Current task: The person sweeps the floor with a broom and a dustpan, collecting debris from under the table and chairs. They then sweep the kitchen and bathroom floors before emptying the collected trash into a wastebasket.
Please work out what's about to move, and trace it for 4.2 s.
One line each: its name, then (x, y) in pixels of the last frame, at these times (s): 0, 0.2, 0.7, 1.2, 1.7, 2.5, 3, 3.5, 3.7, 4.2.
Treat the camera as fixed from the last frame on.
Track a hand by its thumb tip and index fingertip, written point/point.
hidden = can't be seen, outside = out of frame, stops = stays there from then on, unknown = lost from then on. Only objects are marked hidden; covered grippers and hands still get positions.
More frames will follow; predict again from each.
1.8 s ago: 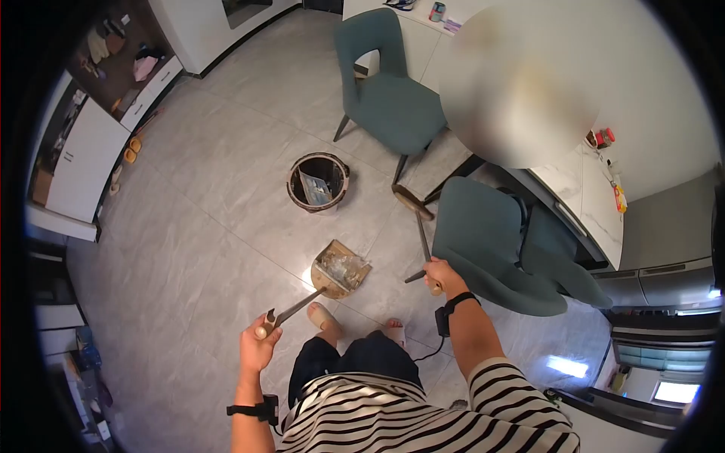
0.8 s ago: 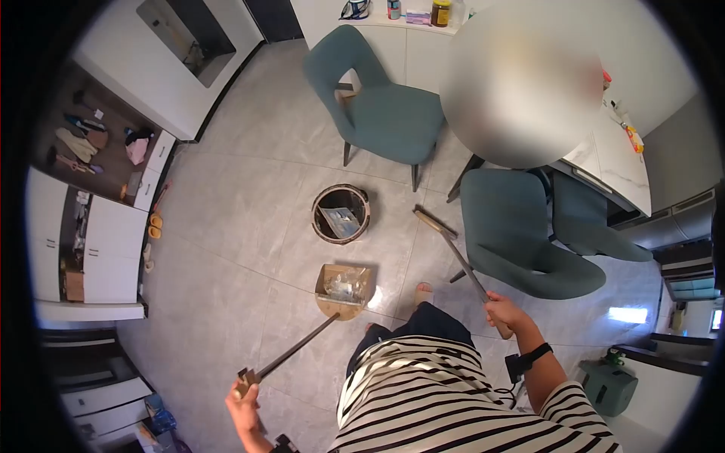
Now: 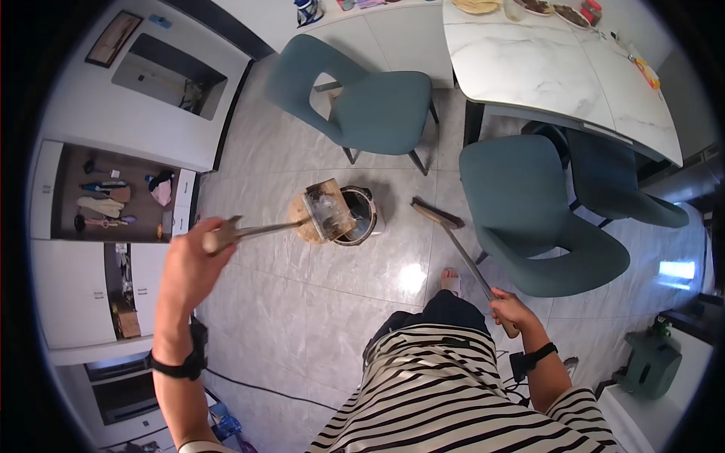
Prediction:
tan long-handled broom: (461, 251) (466, 246) (458, 246) (440, 256) (423, 260) (373, 263) (385, 242) (407, 244) (404, 247) (407, 255)
tan long-handled dustpan: (319, 213) (342, 202) (328, 202) (312, 221) (305, 224) (282, 221) (287, 222) (305, 219) (313, 228) (284, 237)
left hand: (230, 253)/(223, 229) (311, 266)/(310, 250) (352, 384)/(353, 347) (355, 368)/(342, 352) (336, 370)/(332, 367) (329, 383)/(322, 376) (328, 379)/(321, 373) (329, 376)/(320, 368) (329, 374)/(322, 368) (321, 376)/(321, 378)
right hand: (492, 305)/(492, 289) (495, 305)/(495, 290) (490, 301)/(491, 285) (472, 306)/(477, 288) (468, 339)/(474, 314) (461, 344)/(452, 323) (471, 349)/(469, 324) (484, 355)/(485, 329) (484, 355)/(485, 329) (485, 366)/(488, 338)

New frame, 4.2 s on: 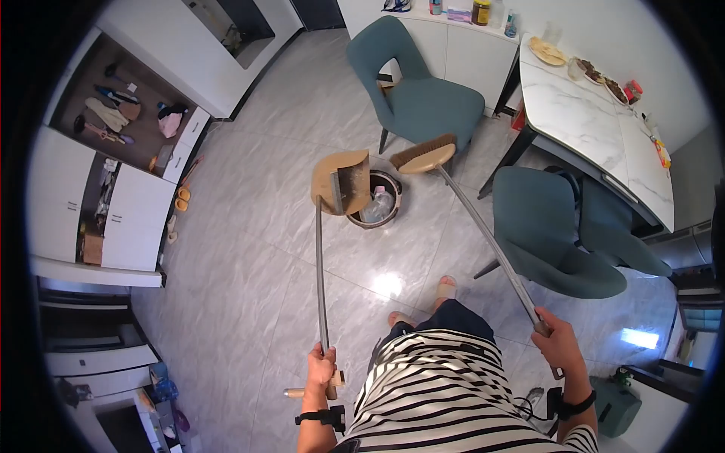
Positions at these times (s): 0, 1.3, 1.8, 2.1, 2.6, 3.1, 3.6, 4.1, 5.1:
tan long-handled broom: (481, 226) (442, 236) (445, 240) (466, 239) (449, 232) (453, 234) (455, 242) (477, 254) (420, 232)
tan long-handled dustpan: (338, 185) (325, 183) (328, 175) (329, 172) (317, 165) (315, 167) (352, 181) (313, 164) (284, 273)
left hand: (334, 348)/(333, 349) (323, 342)/(322, 345) (322, 342)/(321, 344) (320, 346)/(317, 344) (309, 359)/(306, 354) (314, 362)/(311, 357) (337, 337)/(329, 331) (317, 351)/(314, 345) (324, 378)/(323, 380)
right hand: (537, 336)/(539, 312) (523, 331)/(518, 309) (513, 325)/(508, 304) (528, 329)/(524, 309) (530, 322)/(525, 305) (524, 322)/(520, 303) (538, 341)/(536, 318) (544, 345)/(543, 324) (521, 332)/(518, 304)

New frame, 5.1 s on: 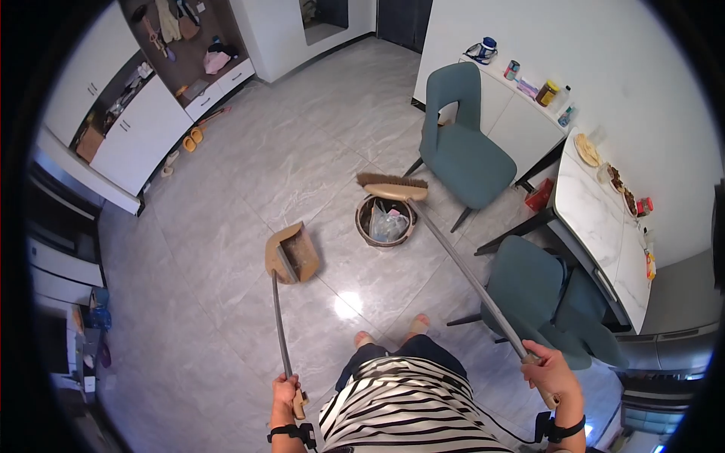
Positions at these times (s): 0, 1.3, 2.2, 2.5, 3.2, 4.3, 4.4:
tan long-handled broom: (462, 266) (455, 318) (465, 277) (470, 276) (477, 254) (468, 239) (468, 237)
tan long-handled dustpan: (291, 256) (304, 277) (288, 305) stops
left hand: (296, 375)/(295, 377) (284, 359)/(285, 362) (225, 334)/(238, 333) (220, 338)/(226, 341) (411, 326)/(409, 306) (482, 253)/(479, 260) (488, 251)/(485, 260)
right hand: (526, 371)/(525, 349) (519, 418)/(521, 396) (526, 404)/(530, 376) (531, 407)/(535, 381) (547, 389)/(548, 365) (567, 367)/(565, 351) (560, 366)/(561, 354)

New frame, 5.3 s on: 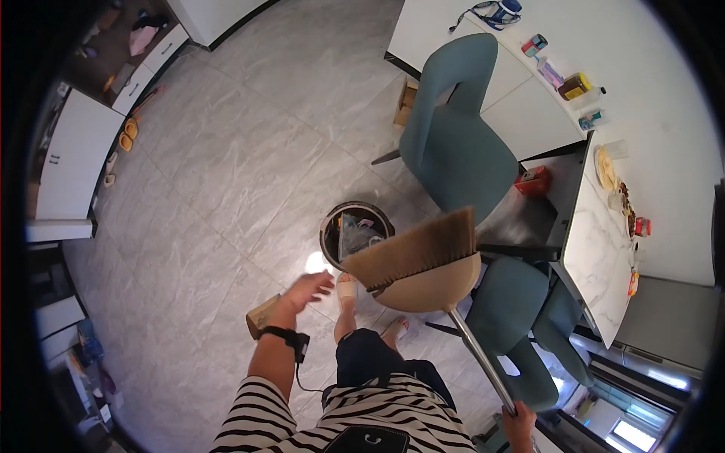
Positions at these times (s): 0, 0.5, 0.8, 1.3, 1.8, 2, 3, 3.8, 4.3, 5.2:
tan long-handled broom: (462, 326) (446, 351) (470, 362) (469, 368) (464, 357) (454, 344) (447, 374) (472, 363) (467, 314) (452, 381)
tan long-handled dustpan: (262, 318) (262, 318) (262, 318) (262, 318) (262, 318) (262, 318) (262, 318) (313, 375) (363, 374) (361, 381)
left hand: (333, 275)/(338, 284) (349, 263)/(351, 271) (339, 288)/(332, 291) (337, 281)/(330, 282) (344, 277)/(330, 281) (329, 306)/(323, 303) outside/(260, 451) (234, 423)/(219, 414) (274, 414)/(267, 406) (284, 415)/(278, 407)
right hand: (505, 409)/(513, 408) (488, 430)/(496, 429) (483, 445)/(491, 441) (463, 452)/outside (464, 441)/(470, 446) (458, 426)/(465, 423) (438, 430)/(436, 431) (455, 408)/(450, 408) (449, 335)/(448, 330) (432, 428)/(434, 418)

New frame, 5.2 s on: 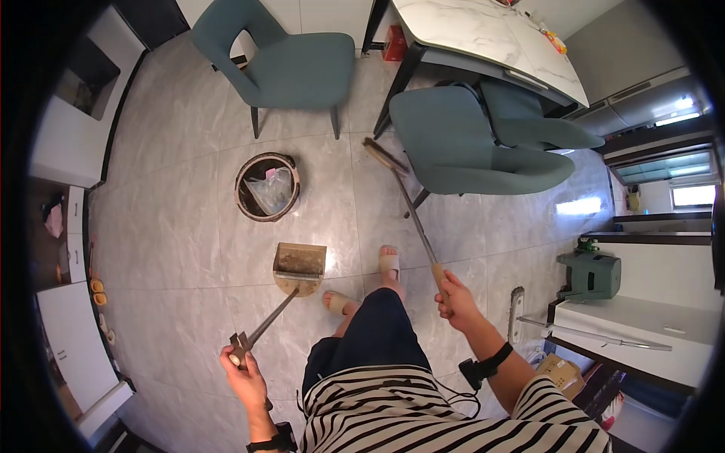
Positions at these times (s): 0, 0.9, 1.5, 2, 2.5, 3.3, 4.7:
tan long-handled broom: (412, 210) (409, 211) (387, 231) (378, 219) (383, 233) (373, 236) (141, 300)
tan long-handled dustpan: (299, 270) (298, 276) (284, 293) (289, 289) (297, 278) (296, 278) (160, 394)
left hand: (247, 355)/(233, 346) (250, 356)/(237, 348) (251, 358)/(236, 351) (256, 356)/(238, 353) (262, 360)/(245, 358) (273, 359)/(255, 357) (190, 439)/(184, 434)
right hand: (442, 279)/(443, 270) (437, 272)/(437, 260) (464, 281)/(460, 272) (441, 257)/(433, 248) (493, 239)/(480, 236) (469, 229)/(460, 225) (167, 307)/(171, 298)

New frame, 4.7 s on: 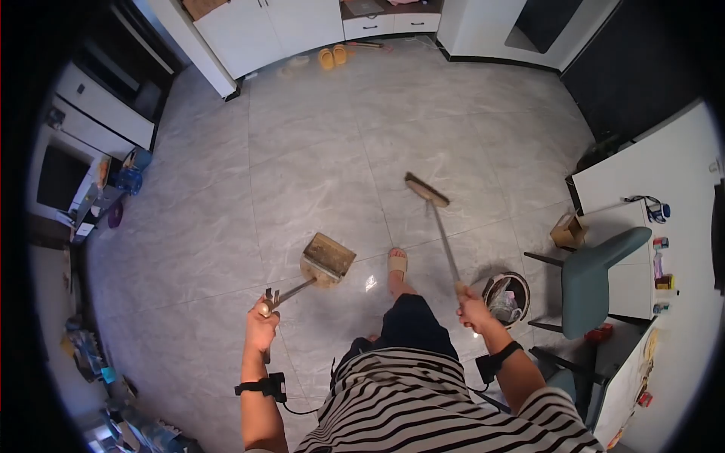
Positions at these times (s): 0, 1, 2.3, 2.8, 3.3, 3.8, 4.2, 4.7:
tan long-handled broom: (444, 238) (367, 88) (367, 16) (390, 7) (371, 1) (445, 4) (495, 30) (509, 35)
tan long-handled dustpan: (325, 262) (275, 103) (320, 6) outside outside outside (477, 3) (508, 8)
left hand: (278, 316)/(274, 297) (220, 155)/(220, 150) (276, 11)/(278, 10) outside outside outside outside outside
right hand: (461, 299)/(461, 292) (384, 115)/(386, 119) (357, 27)/(361, 29) (374, 14)/(379, 17) (369, 1)/(375, 11) (433, 4)/(437, 14) (475, 25)/(475, 28) (494, 27)/(493, 28)

